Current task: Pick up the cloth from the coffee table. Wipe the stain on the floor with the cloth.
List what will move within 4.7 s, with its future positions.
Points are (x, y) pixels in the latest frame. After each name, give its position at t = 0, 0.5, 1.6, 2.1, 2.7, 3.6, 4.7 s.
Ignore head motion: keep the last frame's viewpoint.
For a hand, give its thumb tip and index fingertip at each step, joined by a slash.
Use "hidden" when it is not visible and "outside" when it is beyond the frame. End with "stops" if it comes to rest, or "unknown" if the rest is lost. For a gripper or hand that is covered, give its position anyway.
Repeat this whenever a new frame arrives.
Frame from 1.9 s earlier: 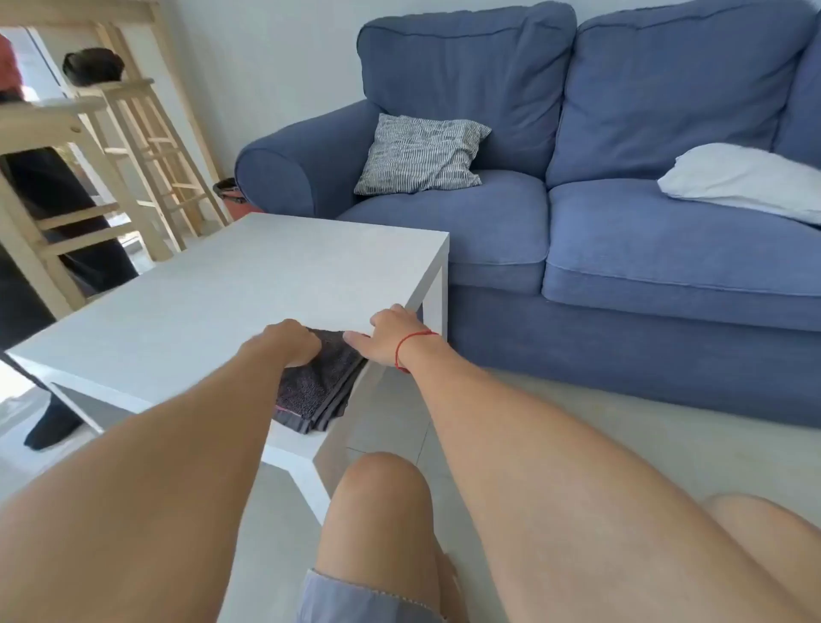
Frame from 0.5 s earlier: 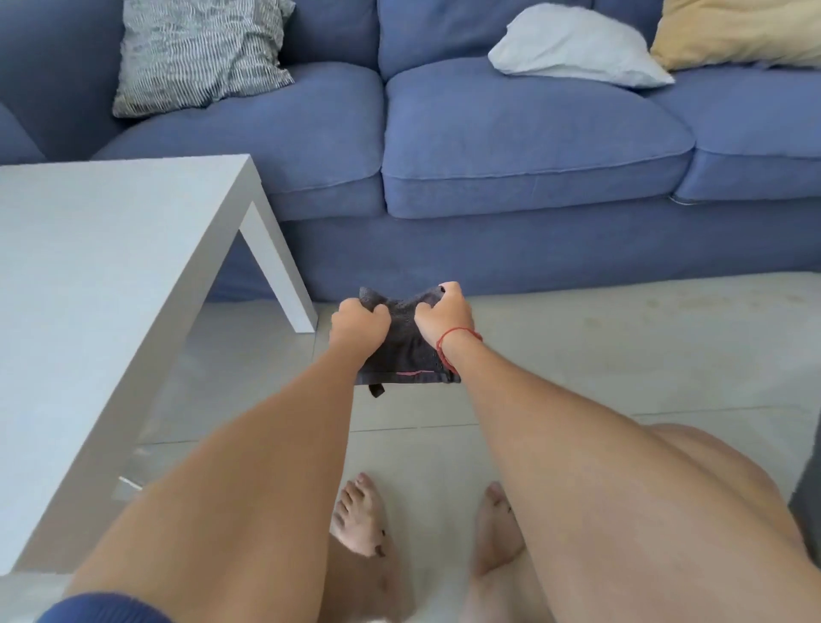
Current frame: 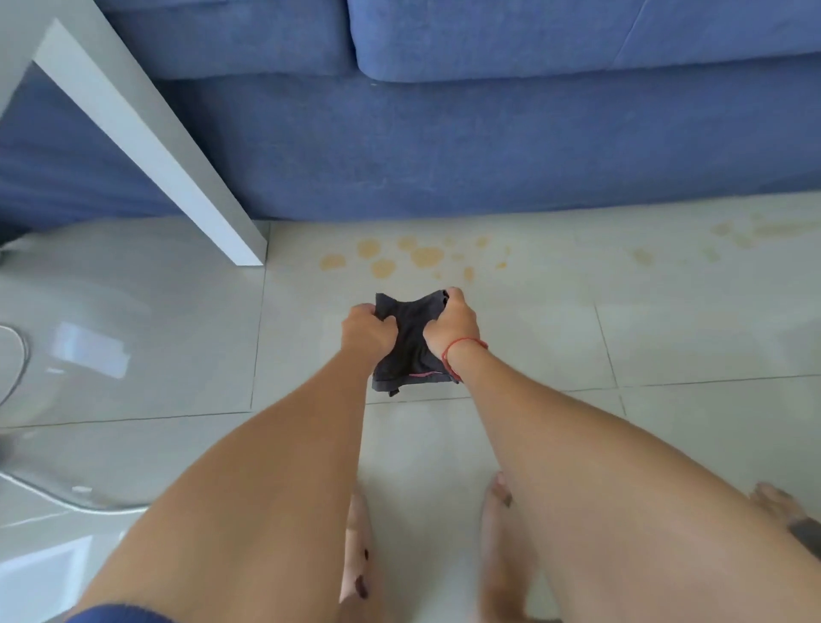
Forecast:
dark gray cloth: (410, 342) (419, 332) (406, 309) (379, 287) (406, 282) (405, 259) (349, 270)
left hand: (388, 320)/(386, 322) (347, 295)/(329, 288) (302, 295)/(282, 279) (301, 295)/(283, 277) (300, 295)/(282, 277) (285, 287)/(273, 268) (282, 288)/(272, 265)
right hand: (439, 324)/(442, 296) (390, 334)/(399, 299) (389, 316)/(384, 301) (348, 285)/(351, 267) (376, 279)/(386, 255) (379, 254)/(383, 234) (317, 279)/(315, 260)

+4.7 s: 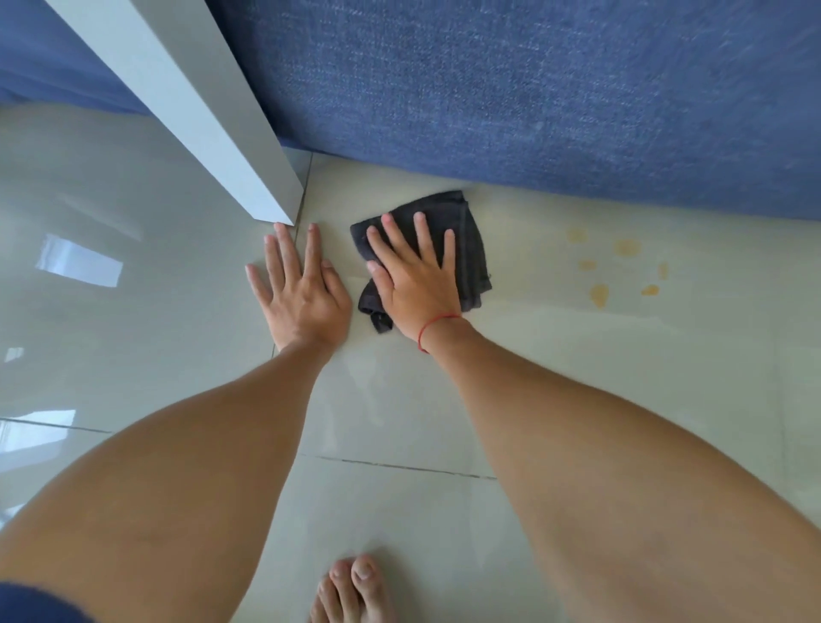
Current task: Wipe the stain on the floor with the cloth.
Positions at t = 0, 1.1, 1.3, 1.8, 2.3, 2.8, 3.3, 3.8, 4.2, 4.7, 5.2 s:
dark gray cloth: (422, 257) (508, 250) (518, 283) (601, 278) (559, 273) (637, 282) (595, 299) (603, 257) (589, 289) (682, 282) (625, 286)
left hand: (320, 268)/(308, 228) (412, 253)/(402, 213) (412, 250)/(401, 212) (474, 254)/(461, 214) (475, 253)/(463, 215) (474, 253)/(463, 212) (475, 254)/(465, 215) (474, 254)/(464, 214) (495, 248)/(485, 206) (533, 252)/(521, 211) (535, 249)/(523, 209)
right hand: (374, 265)/(373, 232) (462, 250)/(465, 214) (480, 294)/(475, 263) (569, 266)/(588, 232) (523, 277)/(527, 242) (606, 258)/(629, 230) (565, 308)/(563, 277) (563, 243)/(575, 208) (557, 297)/(559, 258) (654, 265)/(671, 234) (591, 301)/(585, 269)

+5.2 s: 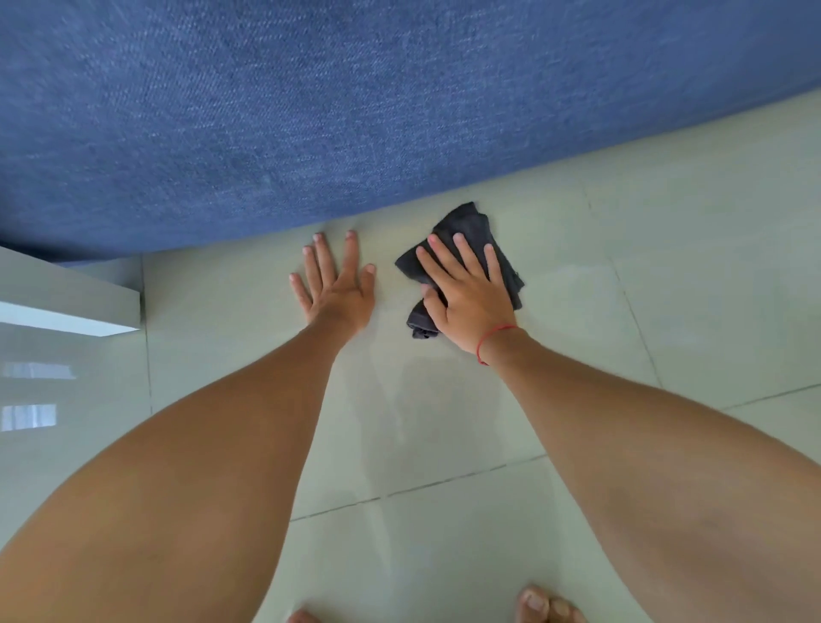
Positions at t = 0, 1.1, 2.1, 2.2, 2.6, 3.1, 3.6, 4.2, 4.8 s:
dark gray cloth: (459, 267) (450, 308) (420, 299) (433, 286) (320, 296) (353, 324) (279, 322) (352, 292) (302, 346)
left hand: (369, 265)/(348, 232) (282, 299)/(259, 270) (231, 339)/(200, 312) (232, 341)/(200, 313) (187, 354)/(168, 324) (174, 364)/(143, 337) (168, 371)/(135, 346) (171, 371)/(137, 347) (149, 374)/(124, 351)
right hand: (432, 293)/(425, 264) (426, 329)/(415, 298) (388, 317)/(385, 283) (405, 294)/(405, 258) (270, 307)/(271, 270) (327, 342)/(319, 306) (225, 352)/(221, 315) (309, 301)/(311, 267) (279, 388)/(269, 362)

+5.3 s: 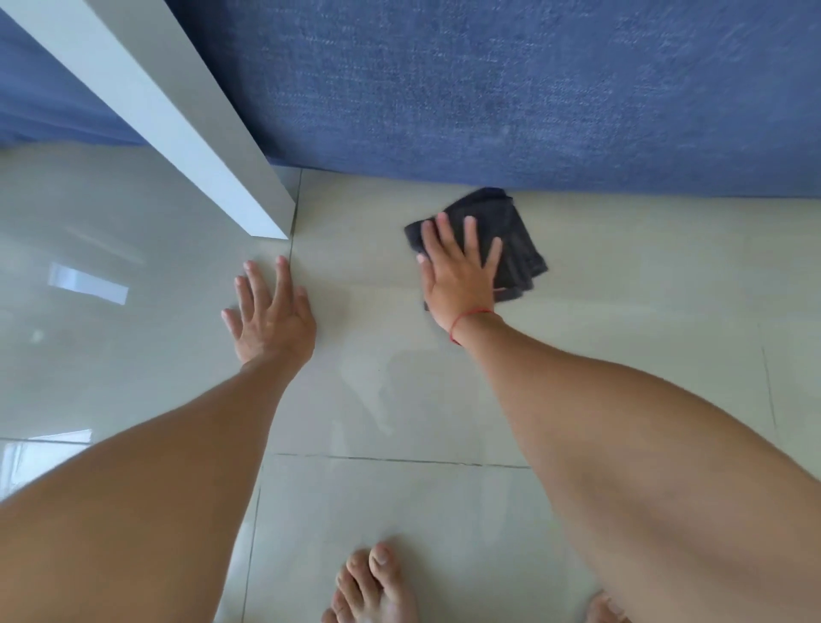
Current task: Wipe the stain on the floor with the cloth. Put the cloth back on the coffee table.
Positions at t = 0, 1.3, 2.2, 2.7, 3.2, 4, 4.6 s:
dark gray cloth: (478, 247) (610, 273) (514, 258) (519, 346) outside hidden hidden
left hand: (294, 289)/(277, 257) (442, 275)/(431, 235) (504, 259)/(474, 248) (512, 317)/(473, 304) unknown
right hand: (424, 254)/(429, 222) (560, 267)/(567, 241) (535, 267)/(556, 251) (560, 352)/(550, 340) outside unknown

